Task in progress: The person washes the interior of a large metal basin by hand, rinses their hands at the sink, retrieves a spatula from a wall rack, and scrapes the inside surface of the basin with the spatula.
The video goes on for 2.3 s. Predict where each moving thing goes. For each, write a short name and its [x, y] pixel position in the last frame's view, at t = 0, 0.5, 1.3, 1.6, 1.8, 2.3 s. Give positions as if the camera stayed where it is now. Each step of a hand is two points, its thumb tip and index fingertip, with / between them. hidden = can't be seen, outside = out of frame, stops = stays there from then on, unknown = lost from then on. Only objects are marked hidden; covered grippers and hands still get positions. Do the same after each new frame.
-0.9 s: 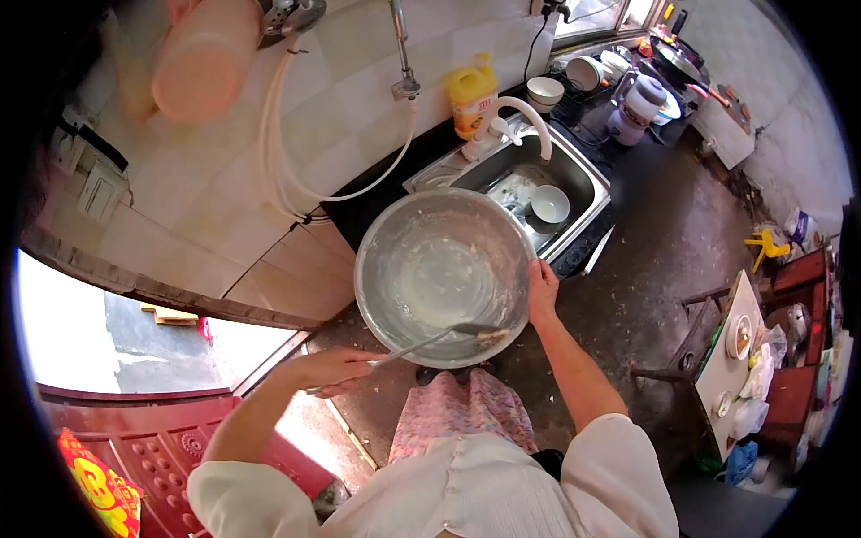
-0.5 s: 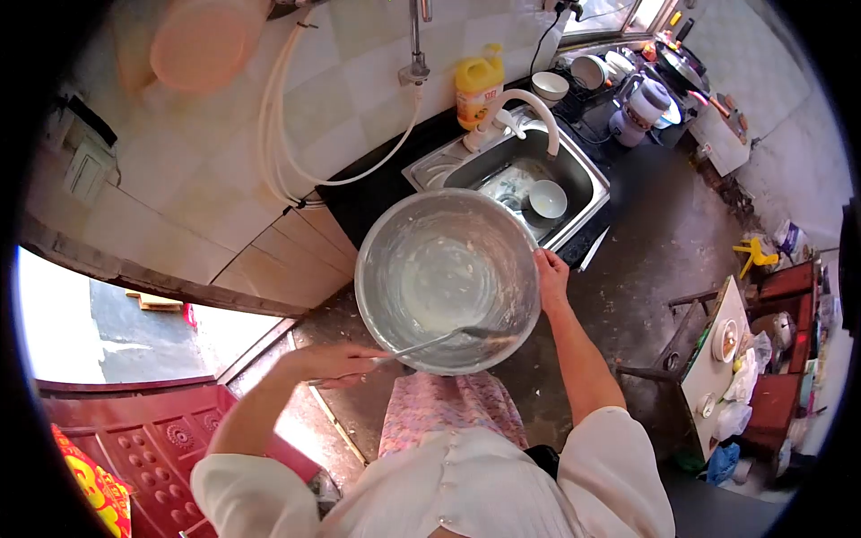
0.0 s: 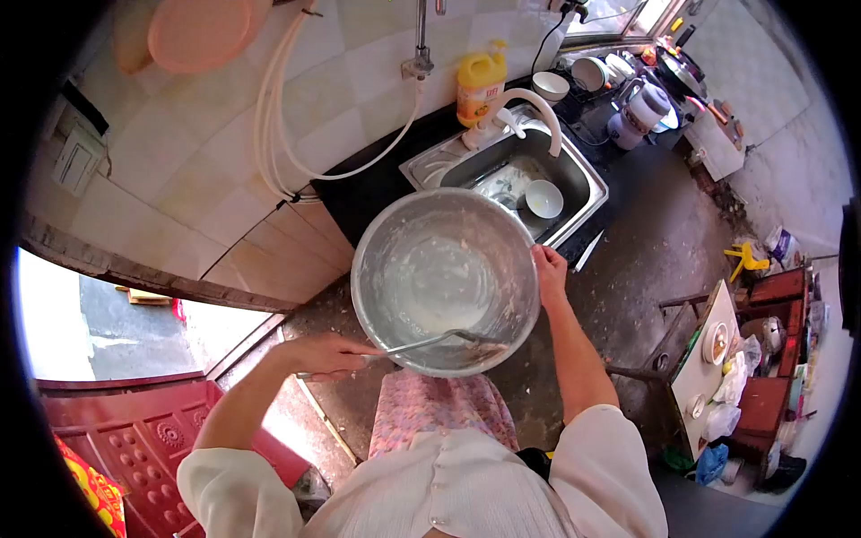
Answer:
large metal basin: [445, 282] [443, 282] [430, 251] [430, 261] [430, 263] [428, 273]
metal spatula: [408, 348] [450, 326] [460, 302] [458, 295] [471, 309] [473, 310]
left hand: [369, 363]/[386, 353] [431, 356]/[437, 338] [453, 339]/[453, 319] [458, 330]/[458, 311] [465, 351]/[464, 333] [473, 351]/[469, 331]
right hand: [536, 248]/[530, 250] [545, 255]/[541, 258] [496, 296]/[497, 281] [502, 289]/[501, 286] [499, 299]/[499, 294] [490, 319]/[491, 316]

